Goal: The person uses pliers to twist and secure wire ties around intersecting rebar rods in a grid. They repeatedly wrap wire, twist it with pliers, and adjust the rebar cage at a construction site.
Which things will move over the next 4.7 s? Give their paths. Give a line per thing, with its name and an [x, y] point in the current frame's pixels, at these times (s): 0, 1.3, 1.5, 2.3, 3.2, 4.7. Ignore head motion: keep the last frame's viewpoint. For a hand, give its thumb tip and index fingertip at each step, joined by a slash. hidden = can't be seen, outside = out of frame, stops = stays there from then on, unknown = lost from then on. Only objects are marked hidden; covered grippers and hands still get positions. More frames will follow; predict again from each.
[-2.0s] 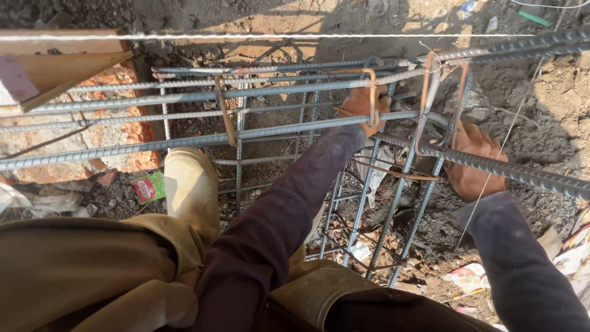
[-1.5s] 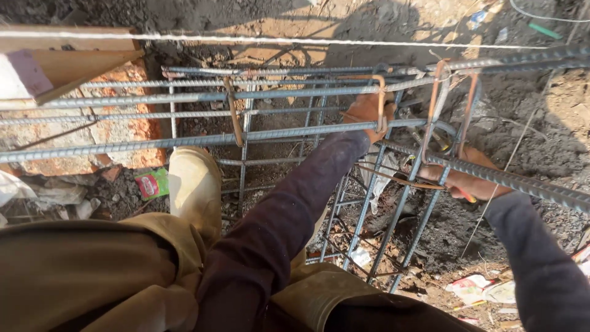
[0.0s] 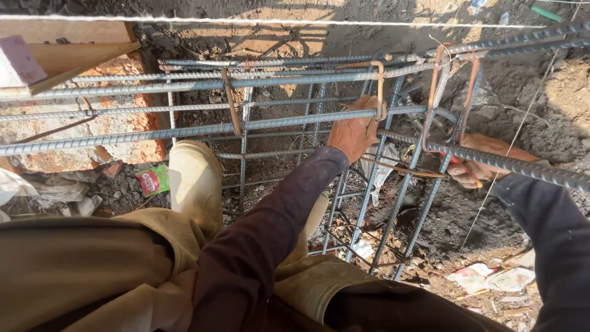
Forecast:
red and yellow handled pliers: [454, 159] [450, 160] [439, 156] [410, 171] [434, 156] [452, 148]
left hand: [374, 121]/[380, 110] [374, 117]/[381, 108] [375, 118]/[382, 107] [377, 120]/[394, 98] [373, 121]/[390, 101] [388, 114]/[394, 115]
right hand: [447, 143]/[451, 161] [455, 145]/[450, 161] [447, 148]/[441, 166] [427, 155]/[416, 158] [433, 180]/[452, 149] [451, 154]/[476, 136]

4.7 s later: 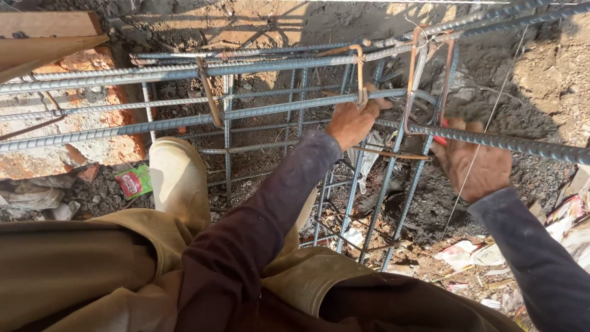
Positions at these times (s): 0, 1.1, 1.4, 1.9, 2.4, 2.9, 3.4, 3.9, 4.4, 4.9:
red and yellow handled pliers: [437, 136] [429, 151] [421, 137] [435, 138] [429, 146] [430, 140] [418, 146] [416, 145] [417, 144] [426, 143]
left hand: [374, 102]/[379, 104] [390, 116]/[376, 132] [390, 114]/[386, 114] [391, 116]/[394, 112] [394, 118]/[387, 129] [391, 120]/[407, 104] [394, 118]/[413, 110] [390, 118]/[406, 110] [394, 113]/[412, 105] [391, 113]/[403, 101]
right hand: [436, 141]/[460, 123] [434, 158]/[435, 154] [443, 149]/[447, 119] [427, 148]/[426, 157] [434, 166]/[448, 165] [427, 158]/[437, 158] [434, 140]/[421, 156] [430, 159]/[441, 142] [442, 139]/[423, 165] [432, 155]/[449, 144]

